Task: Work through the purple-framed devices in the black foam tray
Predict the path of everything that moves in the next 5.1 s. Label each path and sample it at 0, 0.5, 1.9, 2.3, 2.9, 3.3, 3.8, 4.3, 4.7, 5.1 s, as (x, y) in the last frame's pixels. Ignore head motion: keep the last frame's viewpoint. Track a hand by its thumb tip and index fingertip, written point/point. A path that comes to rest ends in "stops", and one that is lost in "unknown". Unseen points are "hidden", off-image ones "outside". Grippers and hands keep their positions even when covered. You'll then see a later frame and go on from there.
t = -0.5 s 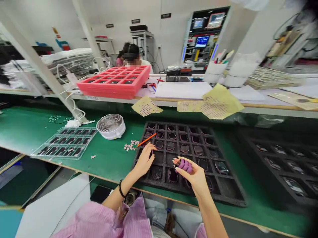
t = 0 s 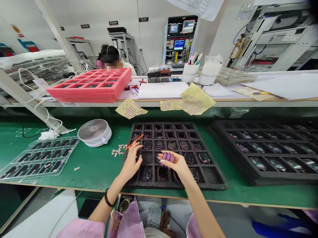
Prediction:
stack of purple-framed devices: hidden hidden hidden hidden (192, 153) (191, 155) (195, 170) (196, 172) (191, 165) (184, 176)
left hand: (141, 157)/(144, 148) (164, 165)/(167, 151) unknown
right hand: (162, 161)/(161, 152) (170, 150)/(166, 151) (187, 150)/(189, 152) (187, 150)/(188, 146) (209, 156)/(206, 152) (209, 157)/(205, 154) (211, 157)/(207, 154) (211, 159)/(206, 156) (210, 162)/(207, 159) (209, 163)/(205, 160)

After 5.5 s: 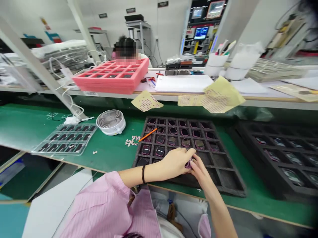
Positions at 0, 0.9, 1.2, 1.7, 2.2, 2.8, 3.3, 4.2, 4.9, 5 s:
stack of purple-framed devices: (189, 163) (168, 155) (168, 154) (169, 155) (169, 160) (168, 156) (171, 157) (171, 157) (171, 156) (170, 154)
left hand: (189, 167)/(192, 157) (135, 145)/(136, 146) (140, 140)/(142, 141) (161, 149)/(160, 153) (162, 152)/(166, 155) (137, 136)/(137, 136) (136, 139)/(138, 140) (165, 149)/(167, 145) (162, 156)/(169, 152) (161, 157)/(169, 151)
right hand: (191, 162)/(189, 152) (171, 150)/(163, 145) (171, 150)/(166, 142) (170, 154)/(168, 144) (171, 158)/(169, 146) (171, 153)/(170, 140) (175, 153)/(173, 141) (173, 157)/(182, 145) (172, 156)/(181, 144) (170, 153)/(178, 142)

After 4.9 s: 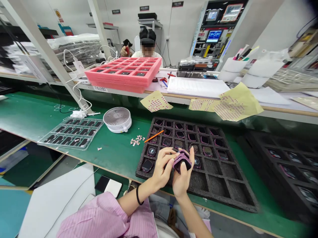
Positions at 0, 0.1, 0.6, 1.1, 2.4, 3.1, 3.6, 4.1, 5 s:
stack of purple-framed devices: (181, 161) (180, 158) (180, 156) (171, 158) (159, 177) (173, 167) (172, 165) (172, 167) (172, 173)
left hand: (172, 160)/(180, 156) (172, 161)/(179, 156) (137, 145)/(141, 144) (157, 156)/(160, 157) (155, 175)/(152, 168) (142, 143)/(142, 141) (139, 141)/(139, 140) (172, 165)/(172, 168) (172, 170)/(175, 172)
right hand: (183, 160)/(192, 149) (181, 158)/(189, 146) (183, 154)/(185, 143) (175, 151)/(166, 147) (160, 169)/(152, 168) (175, 158)/(166, 153) (175, 159)/(165, 154) (173, 158)/(168, 164) (174, 162)/(164, 167)

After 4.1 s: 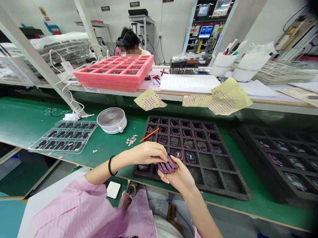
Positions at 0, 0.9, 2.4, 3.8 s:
stack of purple-framed devices: (167, 165) (167, 171) (179, 161) (194, 160)
left hand: (167, 163)/(167, 166) (167, 168)/(170, 170) (181, 170)/(185, 155) (159, 149)/(161, 145)
right hand: (168, 156)/(164, 162) (169, 160)/(159, 165) (178, 160)/(173, 151) (187, 161)/(188, 153)

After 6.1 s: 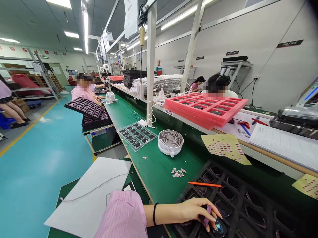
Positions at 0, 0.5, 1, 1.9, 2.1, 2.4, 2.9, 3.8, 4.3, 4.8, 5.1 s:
stack of purple-framed devices: hidden hidden hidden hidden hidden hidden hidden outside outside outside (209, 217)
left hand: (217, 225)/(218, 217) (218, 225)/(219, 217) outside outside unknown

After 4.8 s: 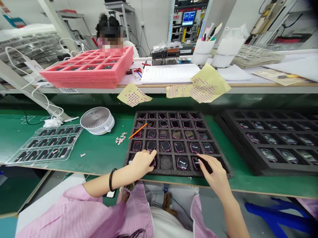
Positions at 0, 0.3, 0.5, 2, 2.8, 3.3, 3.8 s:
stack of purple-framed devices: (152, 161) (143, 153) (146, 162) (138, 161) (155, 156) stops
left hand: (152, 166)/(154, 157) (147, 160)/(149, 151) (145, 165)/(152, 157) (136, 165)/(146, 155) (125, 135)/(125, 134) (126, 131)/(127, 132) (151, 150)/(150, 149)
right hand: (200, 162)/(197, 156) (201, 162)/(198, 157) (201, 161)/(198, 157) (160, 161)/(161, 147) (155, 149)/(151, 143) (158, 146)/(154, 142) (158, 149)/(160, 140)

